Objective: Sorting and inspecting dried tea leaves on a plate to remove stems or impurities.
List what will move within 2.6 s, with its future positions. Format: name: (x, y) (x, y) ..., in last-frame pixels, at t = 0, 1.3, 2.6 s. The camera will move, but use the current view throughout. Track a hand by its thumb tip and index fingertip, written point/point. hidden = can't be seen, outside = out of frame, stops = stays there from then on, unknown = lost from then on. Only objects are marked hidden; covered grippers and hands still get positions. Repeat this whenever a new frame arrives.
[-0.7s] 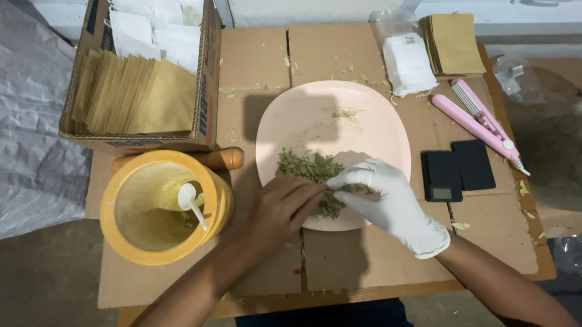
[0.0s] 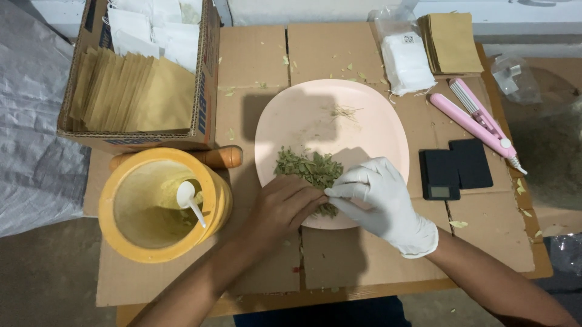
thin dried tea stem: (326, 193) (347, 112) hidden
left hand: (324, 195)/(324, 198) (297, 176)/(299, 178) (273, 177)/(295, 160)
right hand: (330, 197)/(329, 191) (361, 118)/(362, 107) (306, 190)/(306, 186)

